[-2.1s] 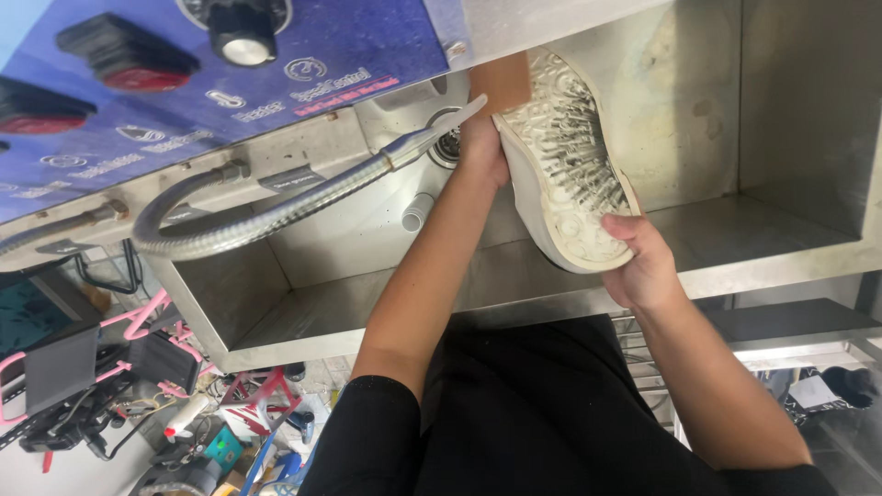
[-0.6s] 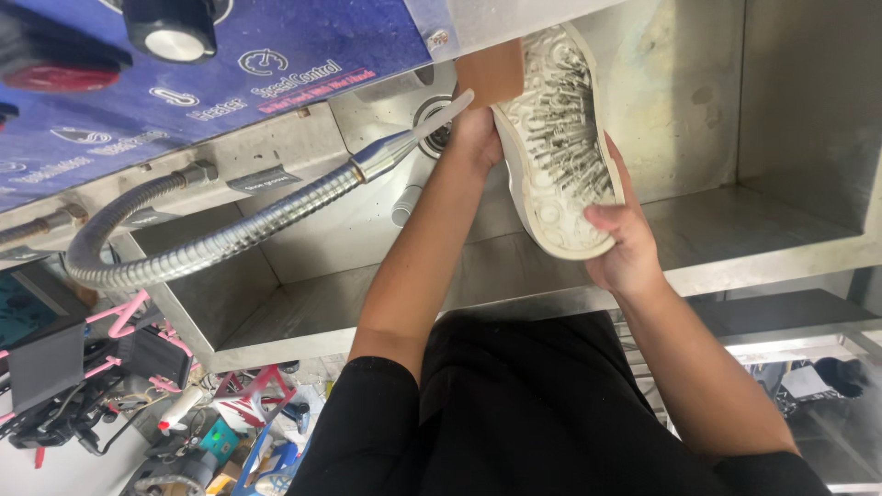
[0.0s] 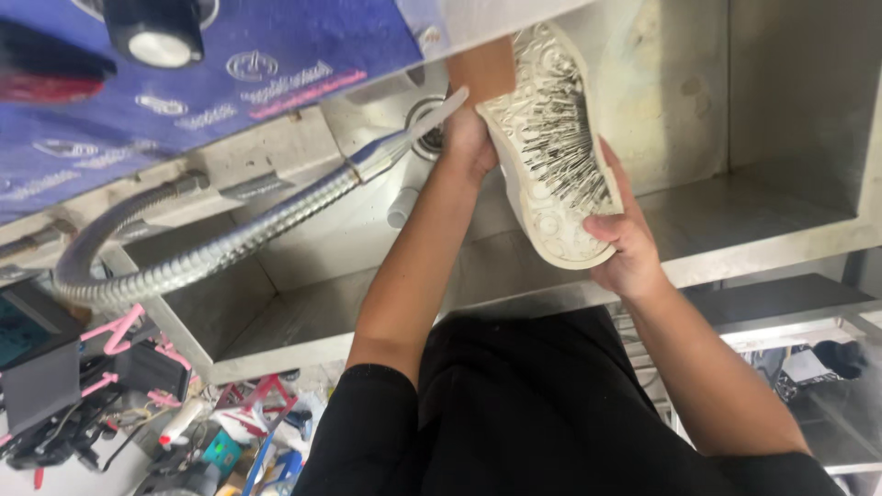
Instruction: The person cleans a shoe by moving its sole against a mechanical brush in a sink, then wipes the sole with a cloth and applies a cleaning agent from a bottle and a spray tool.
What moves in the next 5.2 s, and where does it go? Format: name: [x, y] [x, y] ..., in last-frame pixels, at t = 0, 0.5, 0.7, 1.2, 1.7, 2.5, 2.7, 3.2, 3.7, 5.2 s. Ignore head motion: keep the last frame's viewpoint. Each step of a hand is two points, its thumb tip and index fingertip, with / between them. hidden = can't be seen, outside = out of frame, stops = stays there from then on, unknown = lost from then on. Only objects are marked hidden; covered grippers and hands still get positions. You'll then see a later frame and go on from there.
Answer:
white sneaker with gold crown print: [549, 149] [533, 158] [517, 135] [520, 170] [512, 142] [532, 185] [525, 147] [560, 205] [546, 248] [507, 198]
left hand: [470, 71]/[503, 62] [456, 73]/[477, 56] [433, 51]/[466, 39] [437, 85]/[475, 70] [423, 63]/[458, 56] [441, 88]/[480, 76] [464, 63]/[481, 45] [431, 135]/[479, 109] [439, 261]/[416, 220] [519, 273]/[508, 217]
right hand: [588, 233]/[584, 140] [578, 225]/[559, 144] [553, 190]/[537, 121] [565, 247]/[549, 160] [554, 200]/[536, 131] [577, 269]/[555, 170] [564, 229]/[549, 144] [646, 257]/[598, 189] [668, 158]/[610, 172] [505, 76]/[485, 87]

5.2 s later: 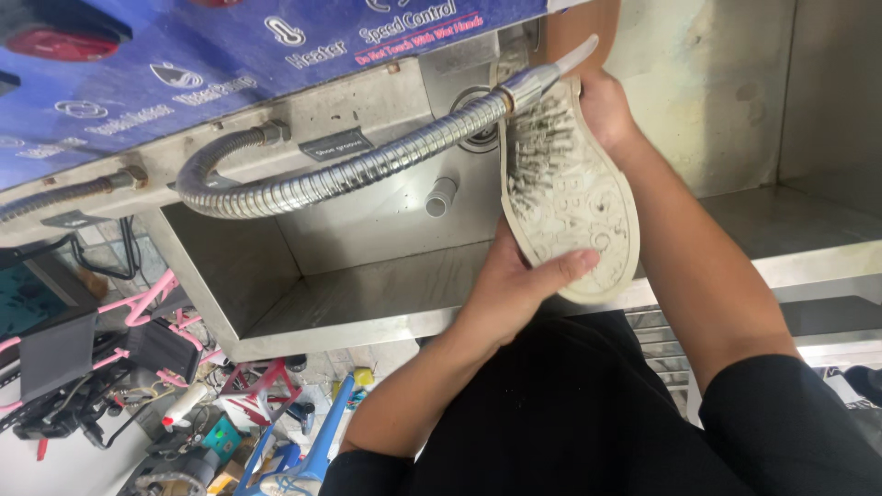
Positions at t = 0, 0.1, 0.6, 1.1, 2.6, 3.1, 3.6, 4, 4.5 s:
white sneaker with gold crown print: [565, 186] [566, 190] [559, 157] [572, 198] [357, 373] [238, 418] [250, 411] [272, 404] [521, 308]
left hand: [590, 256]/[575, 201] [590, 269]/[573, 208] [583, 234]/[572, 180] [590, 288]/[566, 215] [277, 415]/[266, 337] [172, 479]/[148, 417] [174, 407]/[117, 354] [208, 402]/[135, 334] [408, 186]/[460, 164]
right hand: [565, 65]/[541, 77] [575, 68]/[547, 81] [572, 38]/[550, 47] [596, 73]/[563, 75] [450, 399]/[450, 305] [349, 476]/[351, 340] [342, 467]/[379, 370] [358, 457]/[403, 386] [564, 382]/[601, 356]

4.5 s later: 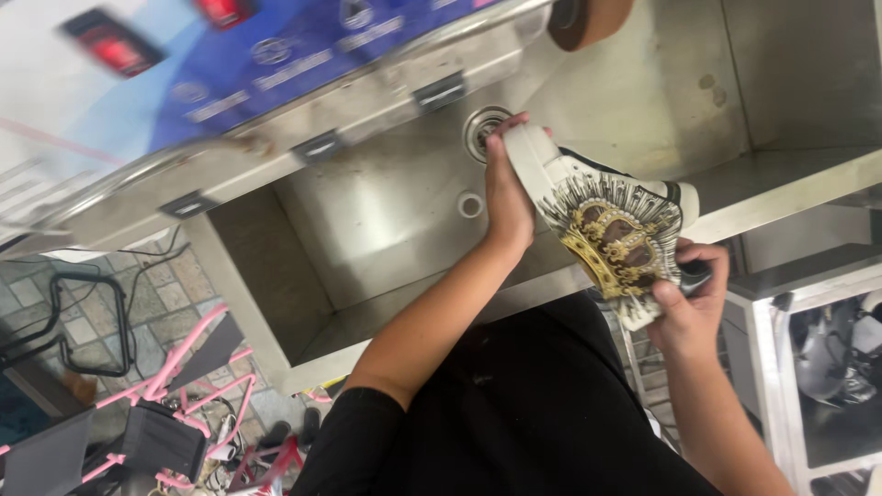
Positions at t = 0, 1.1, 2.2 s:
white sneaker with gold crown print: [604, 227] [617, 143] [676, 150]
left hand: [487, 139]/[524, 118] [537, 73]/[559, 70] [660, 131]/[592, 69]
right hand: [660, 286]/[683, 262] [668, 186]/[685, 186] [717, 215]/[734, 174]

